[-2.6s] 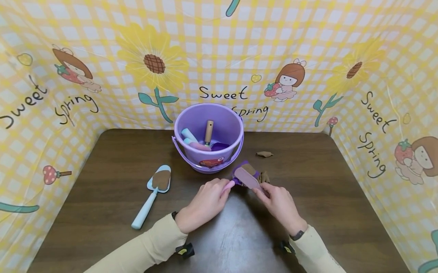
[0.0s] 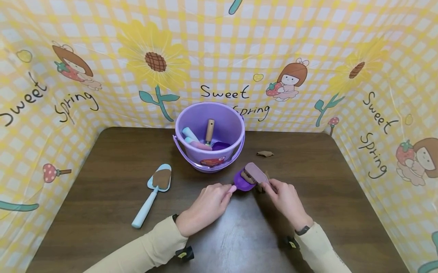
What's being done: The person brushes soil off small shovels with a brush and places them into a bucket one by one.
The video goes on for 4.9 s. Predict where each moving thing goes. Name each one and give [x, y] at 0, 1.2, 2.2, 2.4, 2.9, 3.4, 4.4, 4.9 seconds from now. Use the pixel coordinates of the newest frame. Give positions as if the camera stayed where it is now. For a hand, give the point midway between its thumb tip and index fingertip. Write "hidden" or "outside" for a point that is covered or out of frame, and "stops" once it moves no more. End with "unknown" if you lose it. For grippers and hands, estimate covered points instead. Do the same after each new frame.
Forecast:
pink brush: [261, 177] [269, 170] [263, 175] [253, 182] [263, 175] [261, 177] [254, 182] [267, 175]
right hand: [256, 186] [262, 179] [259, 183] [251, 189] [258, 183] [257, 186] [253, 189] [263, 183]

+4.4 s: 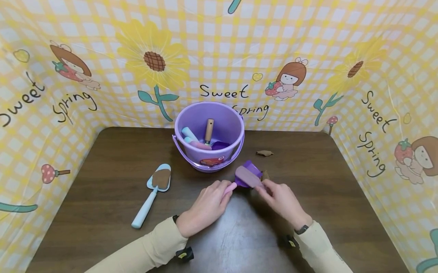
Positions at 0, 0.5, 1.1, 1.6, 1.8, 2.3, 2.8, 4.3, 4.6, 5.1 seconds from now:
pink brush: [254, 181] [266, 175] [273, 167] [271, 170] [263, 174] [256, 177] [256, 176] [269, 172] [258, 177] [261, 174]
right hand: [253, 188] [263, 182] [267, 177] [265, 179] [259, 183] [254, 186] [254, 185] [265, 183] [258, 186] [259, 185]

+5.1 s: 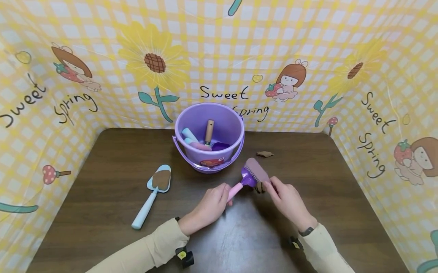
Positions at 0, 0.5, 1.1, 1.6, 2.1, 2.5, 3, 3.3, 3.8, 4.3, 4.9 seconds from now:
purple shovel with pink handle: [242, 184] [243, 185] [238, 174] [225, 162] [209, 143] [207, 140] [211, 144] [208, 147] stops
pink brush: [261, 175] [272, 173] [276, 171] [275, 173] [277, 173] [278, 172] [277, 173] [276, 174] [275, 174] [272, 175] [271, 177]
left hand: [223, 192] [223, 192] [220, 179] [206, 168] [193, 148] [196, 144] [198, 141] [200, 143] [192, 140] [168, 155] [148, 194]
right hand: [259, 186] [268, 183] [272, 181] [271, 184] [273, 183] [273, 182] [272, 183] [272, 184] [271, 184] [268, 185] [267, 186]

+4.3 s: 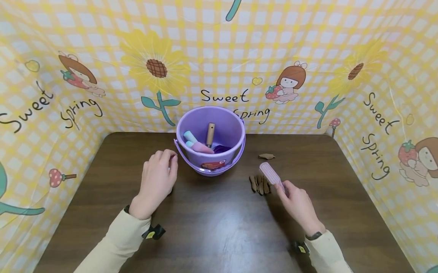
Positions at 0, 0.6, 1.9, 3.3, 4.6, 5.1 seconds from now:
light blue shovel: [155, 192] [156, 195] [174, 200] [233, 182] [234, 183] [237, 183]
pink brush: [274, 177] [272, 179] [269, 181] [253, 183] [253, 182] [257, 181]
brown clump of soil: hidden [164, 182] [188, 192] [252, 172] [252, 172] [247, 178]
left hand: [170, 157] [150, 196] [160, 204] [222, 186] [224, 191] [227, 189]
right hand: [269, 187] [269, 188] [265, 190] [250, 192] [251, 191] [254, 192]

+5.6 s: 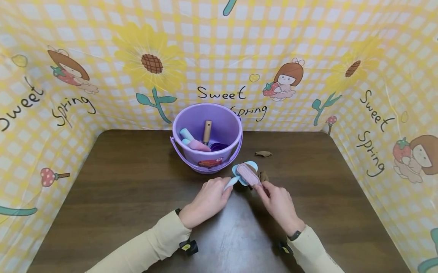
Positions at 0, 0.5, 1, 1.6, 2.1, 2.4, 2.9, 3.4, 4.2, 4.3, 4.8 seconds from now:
pink brush: [253, 180] [251, 183] [256, 178] [255, 179] [254, 180] [261, 176] [256, 181] [261, 174] [270, 170] [270, 169] [261, 172]
brown clump of soil: [252, 169] [250, 171] [245, 175] [244, 176] [251, 171] [248, 176] hidden hidden [255, 168] [257, 167] hidden
right hand: [249, 189] [249, 190] [253, 189] [253, 190] [252, 188] [256, 185] [254, 188] [256, 184] [265, 179] [265, 178] [256, 181]

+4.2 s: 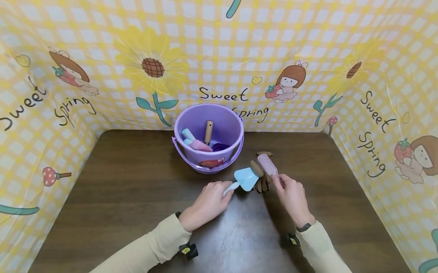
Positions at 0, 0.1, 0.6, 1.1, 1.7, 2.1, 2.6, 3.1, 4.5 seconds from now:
pink brush: [271, 170] [272, 169] [262, 173] [263, 173] [262, 174] [251, 180] [254, 179] [264, 172] [267, 173]
right hand: [266, 179] [267, 178] [257, 181] [258, 182] [257, 183] [249, 188] [251, 187] [258, 182] [262, 183]

